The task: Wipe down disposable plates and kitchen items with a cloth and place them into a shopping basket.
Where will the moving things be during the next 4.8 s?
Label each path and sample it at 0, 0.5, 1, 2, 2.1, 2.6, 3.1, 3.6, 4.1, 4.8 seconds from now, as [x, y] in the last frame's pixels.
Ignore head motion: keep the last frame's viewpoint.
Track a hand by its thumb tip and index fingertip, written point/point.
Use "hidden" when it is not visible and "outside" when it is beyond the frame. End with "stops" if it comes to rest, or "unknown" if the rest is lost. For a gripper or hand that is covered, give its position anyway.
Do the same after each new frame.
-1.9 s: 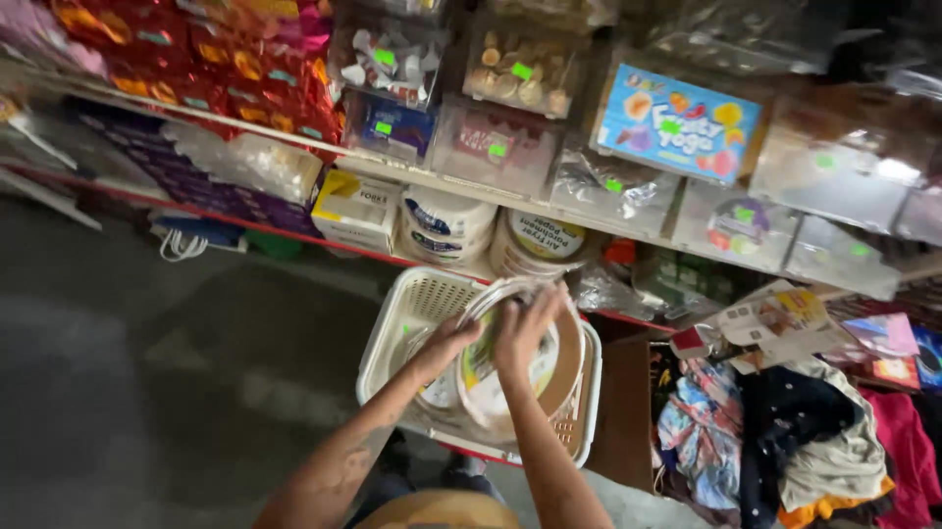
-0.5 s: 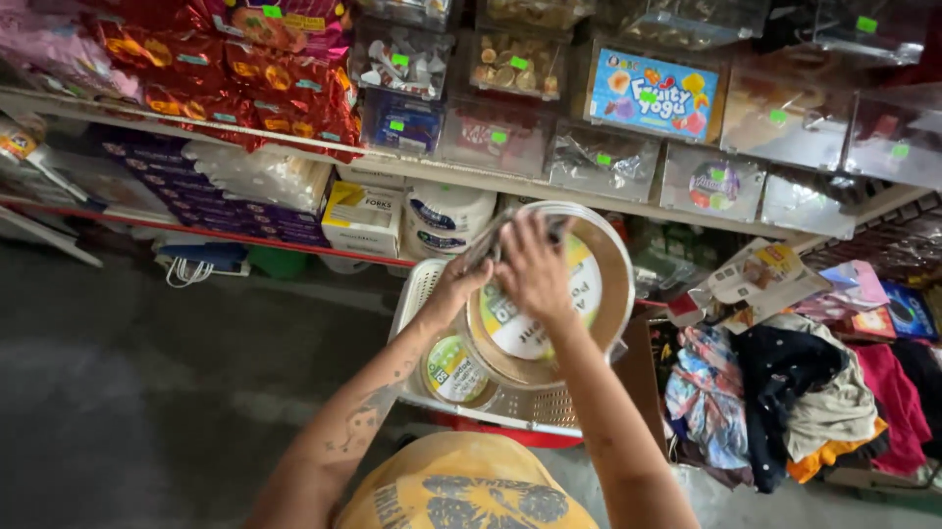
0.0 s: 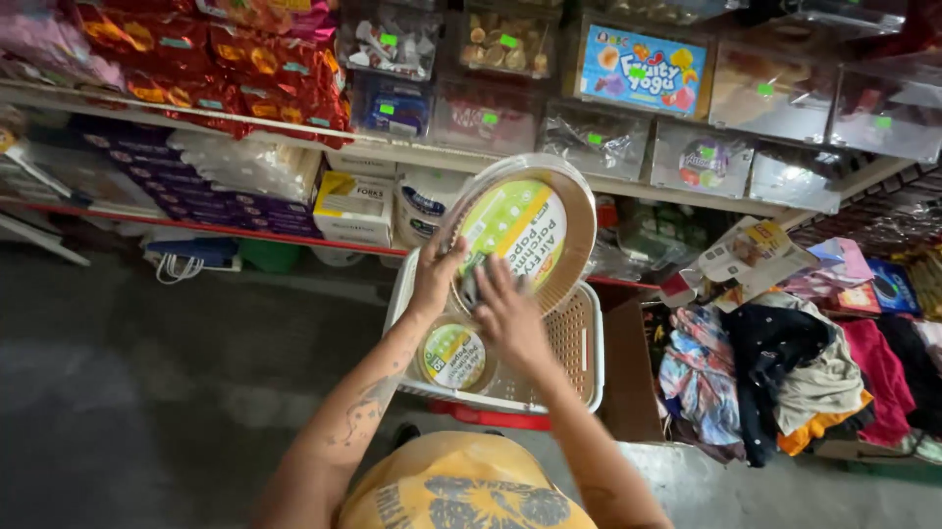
air fryer parchment paper pack: [521, 240] [528, 282] [546, 330] [525, 261] [521, 250] [521, 237] [521, 235] [525, 251] [511, 293] [538, 305]
gray cloth: [483, 279] [501, 322] [577, 312] [587, 235] [543, 271] [521, 273] [563, 265] [598, 261] [590, 327] [558, 248]
left hand: [467, 233]/[465, 202] [519, 252]/[499, 238] [554, 319]/[534, 322] [485, 249]/[496, 268] [481, 244]/[491, 264] [478, 233]/[488, 247] [473, 240]/[488, 248] [487, 242]/[498, 249] [445, 240]/[469, 278] [494, 328]/[491, 297]
right hand: [486, 299]/[485, 264] [504, 367]/[498, 303] [590, 319]/[576, 294] [575, 261]/[588, 236] [540, 288]/[551, 262] [523, 295]/[530, 268] [547, 289]/[577, 266] [598, 257]/[614, 243] [593, 326]/[586, 303] [524, 277]/[547, 249]

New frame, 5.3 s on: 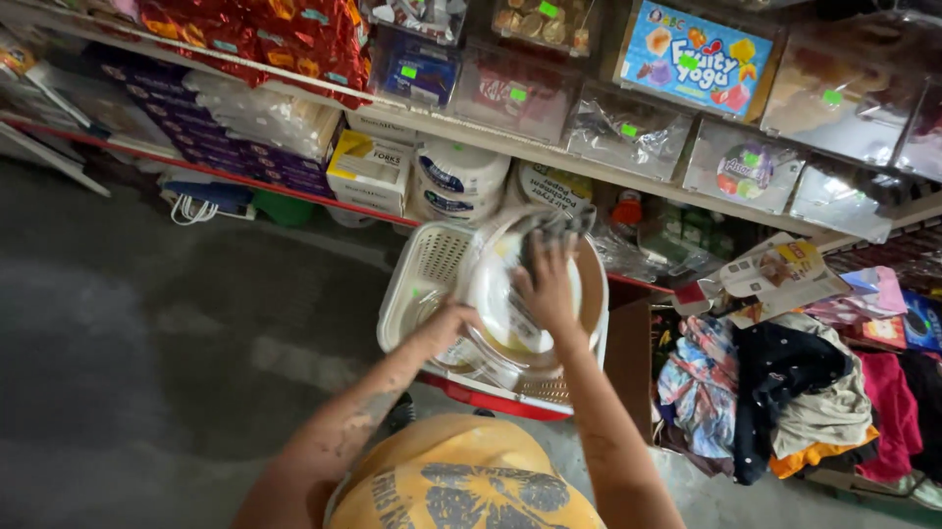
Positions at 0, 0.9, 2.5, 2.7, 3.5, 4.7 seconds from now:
air fryer parchment paper pack: [533, 291] [556, 241] [555, 172] stops
air fryer parchment paper pack: [446, 332] [446, 332] [448, 328] [446, 327] [478, 265] [586, 255]
gray cloth: [551, 240] [570, 326] [470, 372] [471, 372] [519, 269] [571, 213]
left hand: [476, 319]/[474, 300] [529, 253]/[513, 239] [419, 330]/[402, 326] [413, 334]/[399, 329] [441, 294]/[453, 264] [500, 270]/[519, 209]
right hand: [511, 276]/[531, 239] [589, 289]/[591, 295] [493, 355]/[503, 347] [487, 349]/[495, 355] [482, 296]/[506, 274] [538, 238]/[565, 197]

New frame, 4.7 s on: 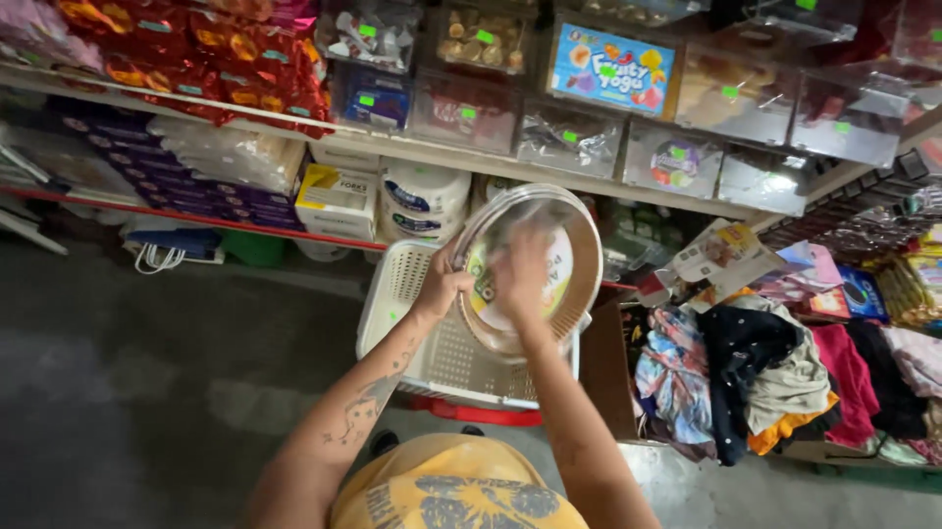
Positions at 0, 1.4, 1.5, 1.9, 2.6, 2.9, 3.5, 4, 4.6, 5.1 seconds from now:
air fryer parchment paper pack: [530, 272] [506, 271] [486, 284] [499, 318] [503, 279] [516, 284] [508, 290] [505, 270] [503, 299] [505, 297]
gray cloth: [524, 235] [464, 262] [456, 299] [512, 297] [568, 270] [500, 260] [547, 260] [550, 269] [558, 315] [518, 265]
left hand: [465, 292]/[477, 236] [450, 281]/[453, 244] [437, 274]/[431, 239] [483, 312]/[471, 314] [447, 249]/[459, 258] [455, 255]/[466, 263] [469, 257]/[480, 266] [440, 250]/[458, 261] [450, 282]/[453, 297] [462, 322]/[462, 293]
right hand: [498, 260]/[517, 222] [459, 312]/[472, 261] [461, 369]/[453, 315] [529, 315]/[528, 295] [553, 268]/[573, 264] [467, 291]/[481, 272] [552, 253]/[549, 257] [531, 276]/[541, 262] [588, 279]/[579, 303] [491, 289]/[513, 257]

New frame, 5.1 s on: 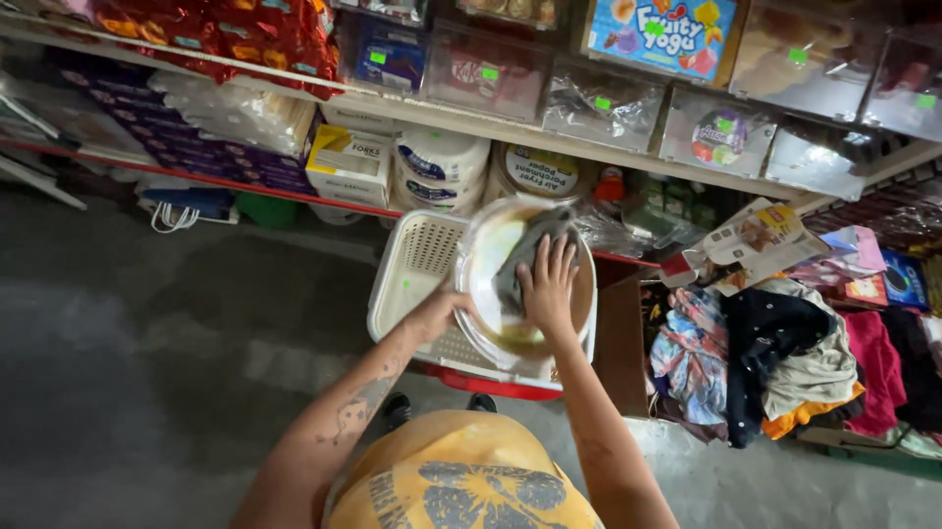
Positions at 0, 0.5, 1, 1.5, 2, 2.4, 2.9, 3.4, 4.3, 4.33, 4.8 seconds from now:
air fryer parchment paper pack: [524, 284] [499, 283] [454, 259] [453, 261] [493, 278] [551, 217] [571, 161] [560, 166] [519, 147] stops
gray cloth: [539, 247] [509, 231] [528, 248] [512, 274] [552, 370] [577, 309] [597, 215] [591, 214] [477, 207] [478, 207] [468, 187]
left hand: [476, 305]/[477, 274] [451, 307]/[460, 268] [431, 305]/[429, 254] [416, 302]/[412, 252] [444, 288]/[438, 247] [507, 238]/[479, 212] [532, 169]/[518, 158] [529, 183]/[505, 170] [436, 138]/[400, 143] [436, 138]/[401, 141] [435, 146]/[415, 145]
right hand: [508, 271]/[533, 238] [484, 255]/[509, 220] [501, 261]/[529, 237] [495, 299]/[504, 297] [556, 322]/[554, 327] [579, 279]/[584, 281] [599, 189]/[610, 184] [589, 192]/[603, 198] [487, 162]/[483, 177] [484, 161]/[483, 177] [481, 157]/[484, 170]

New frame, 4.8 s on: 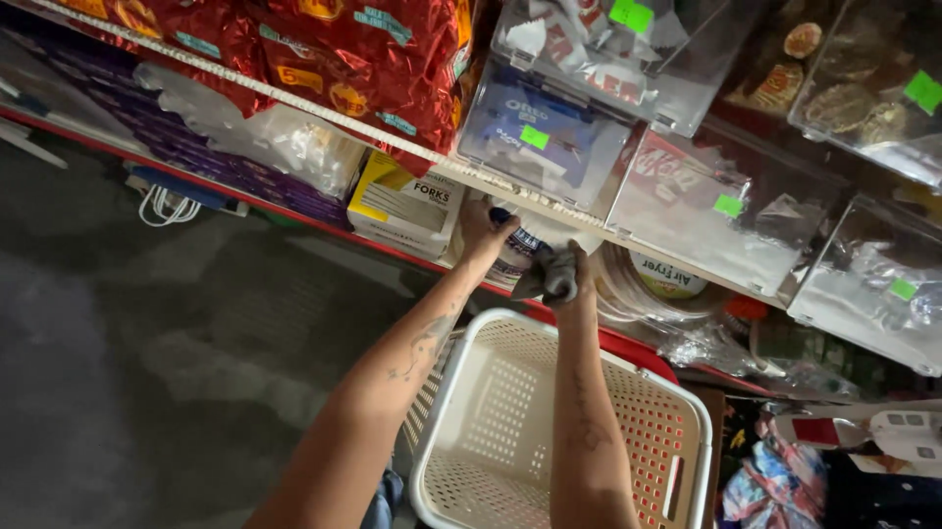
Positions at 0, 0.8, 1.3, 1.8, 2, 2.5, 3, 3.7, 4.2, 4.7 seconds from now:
gray cloth: [548, 275] [544, 350] [578, 508] [494, 459] [543, 484] [597, 491] [498, 432] [507, 446] [547, 441] [533, 320]
white plastic basket: [556, 438] [556, 438] [556, 438] [556, 438] [556, 438] [499, 442] [397, 362] [412, 376] [444, 398] [457, 405]
red plastic stool: [626, 345] [626, 345] [626, 345] [626, 345] [626, 345] [559, 421] [474, 516] [433, 528] [488, 300] [503, 295]
white disposable plate pack, blue label: [537, 232] [536, 276] [556, 432] [484, 401] [454, 402] [385, 374] stops
left hand: [520, 220]/[493, 209] [536, 279]/[481, 255] [522, 437]/[515, 447] [468, 412]/[466, 412] [482, 432]/[462, 412] [370, 461]/[366, 461] [408, 450]/[381, 427] [353, 489]/[349, 450] [398, 524]/[388, 489] [485, 242]/[468, 219]
right hand: [574, 241]/[573, 257] [595, 311]/[568, 313] [582, 468]/[601, 442] [491, 426]/[501, 415] [567, 452]/[570, 443] [622, 459]/[641, 447] [528, 404]/[549, 389] [544, 426]/[563, 416] [582, 420]/[600, 405] [530, 261]/[549, 261]

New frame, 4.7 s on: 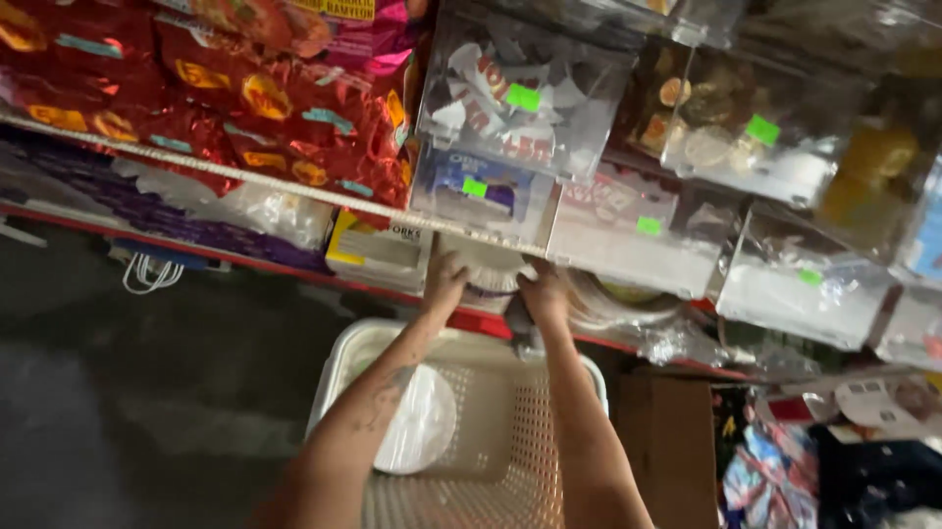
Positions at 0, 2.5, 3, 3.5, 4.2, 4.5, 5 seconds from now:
gray cloth: [525, 331] [541, 447] [507, 314] [510, 314] [493, 288] [499, 325] outside
white disposable plate pack, purple-green label: [487, 269] [445, 428] stops
large white disposable plate pack: hidden [507, 260] [499, 268] [500, 270] [487, 257] [522, 270] [530, 433]
left hand: [468, 264]/[449, 243] [494, 379]/[498, 378] [482, 276]/[473, 288] [476, 282]/[465, 289] [467, 260]/[479, 271] [461, 243]/[456, 250] [441, 438]/[451, 453]
right hand: [515, 274]/[533, 271] [517, 415]/[522, 398] [514, 308]/[525, 302] [528, 287]/[525, 299] [533, 261]/[535, 266] [544, 306]/[545, 304] [617, 511]/[606, 507]

